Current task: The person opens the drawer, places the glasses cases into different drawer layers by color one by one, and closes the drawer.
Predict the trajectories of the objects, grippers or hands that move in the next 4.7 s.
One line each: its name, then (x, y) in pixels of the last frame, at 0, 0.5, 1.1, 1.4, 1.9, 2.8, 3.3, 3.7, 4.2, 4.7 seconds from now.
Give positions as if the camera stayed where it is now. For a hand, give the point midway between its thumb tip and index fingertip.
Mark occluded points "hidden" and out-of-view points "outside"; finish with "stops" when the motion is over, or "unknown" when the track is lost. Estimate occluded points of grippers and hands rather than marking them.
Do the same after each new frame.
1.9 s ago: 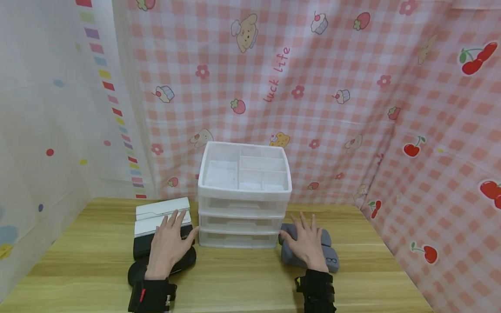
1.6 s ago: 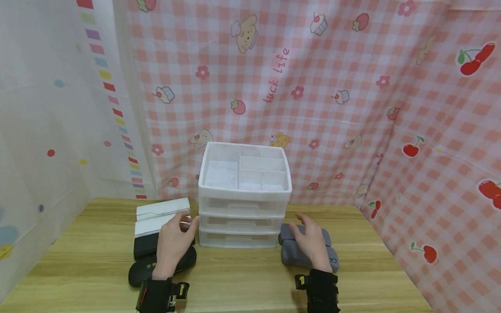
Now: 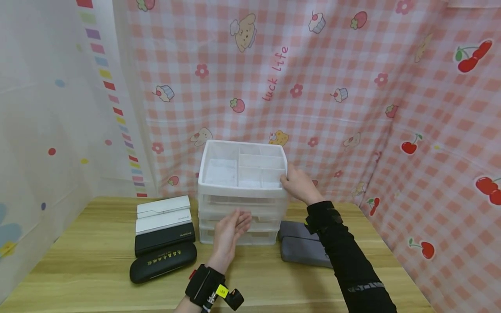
clear plastic drawer: (242, 207) (243, 218) (245, 232) stops
black oval glasses case: (163, 262) (163, 262) (163, 262) (163, 262) (163, 262) (167, 259) (163, 239) (169, 210) (194, 192) (226, 195)
left hand: (242, 207) (244, 221) (246, 240) (244, 253) (193, 257) (180, 255) (174, 236) (179, 207) (205, 192) (235, 196)

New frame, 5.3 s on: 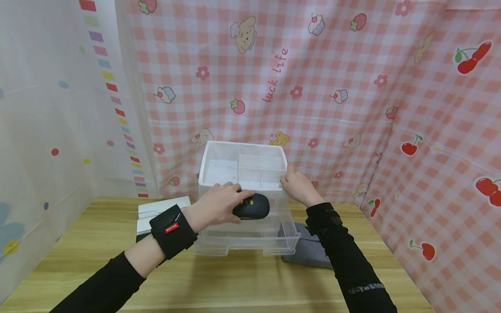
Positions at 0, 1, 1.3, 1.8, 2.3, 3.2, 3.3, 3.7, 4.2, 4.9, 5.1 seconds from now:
black oval glasses case: (237, 207) (238, 217) (238, 217) (237, 208) stops
black rectangular glasses case: (144, 238) (144, 238) (144, 238) (144, 238) (144, 238) (144, 238) (144, 238) (144, 238) (162, 239) (159, 236) (156, 234)
left hand: (246, 207) (245, 218) (242, 219) (238, 207) (233, 206) (187, 211) (185, 216) (181, 231) (179, 234) (176, 231) (172, 227)

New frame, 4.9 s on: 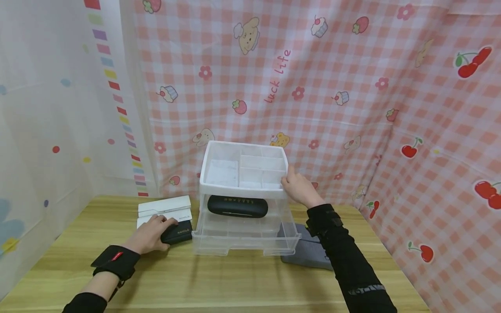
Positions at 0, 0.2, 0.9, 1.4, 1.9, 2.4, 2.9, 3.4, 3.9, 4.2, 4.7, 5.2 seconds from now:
black rectangular glasses case: (165, 235) (162, 232) (155, 205) (168, 191) (213, 190) (240, 204) (246, 219) (239, 225) (236, 225) (234, 201) stops
left hand: (176, 231) (173, 227) (166, 203) (179, 190) (220, 193) (246, 206) (252, 220) (246, 225) (245, 222) (253, 239) (255, 247) (251, 230)

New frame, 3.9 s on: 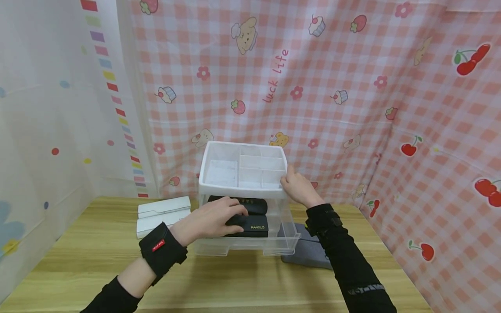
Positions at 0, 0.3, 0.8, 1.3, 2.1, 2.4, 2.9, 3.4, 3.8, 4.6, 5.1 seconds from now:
clear plastic drawer: (245, 240) (245, 240) (245, 239) (244, 230) (242, 208) stops
clear plastic drawer: hidden hidden hidden hidden (252, 223) (252, 223) (252, 223) (241, 225) (240, 232) (242, 245) (243, 247)
black rectangular glasses case: (236, 225) (233, 201) stops
left hand: (244, 222) (252, 239) (254, 247) (250, 230) (248, 205) (247, 205) (240, 218) (238, 221) (240, 231) (241, 250) (250, 262)

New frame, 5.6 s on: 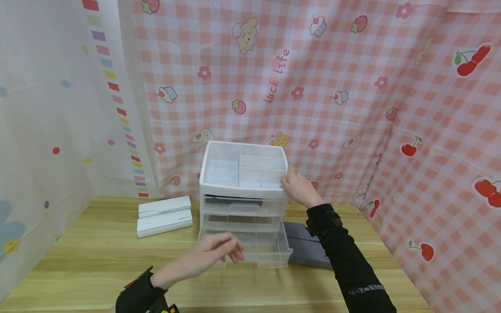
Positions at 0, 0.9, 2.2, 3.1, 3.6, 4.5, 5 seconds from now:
white rectangular glasses case: (164, 223) (164, 223) (169, 229) (167, 216) (182, 216) (238, 221) (245, 229)
left hand: (240, 243) (177, 216) (175, 227) (170, 219) (184, 218) (237, 221) (246, 227)

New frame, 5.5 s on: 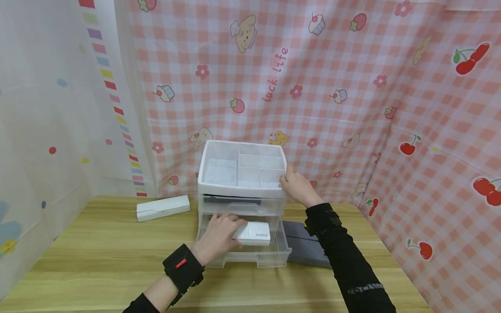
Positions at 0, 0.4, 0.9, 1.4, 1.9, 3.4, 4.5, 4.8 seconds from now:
white rectangular glasses case: (241, 233) (241, 234) (238, 233) (238, 231) (237, 223) stops
left hand: (244, 231) (242, 233) (239, 232) (236, 234) (241, 232) (187, 207) (174, 212) (172, 213)

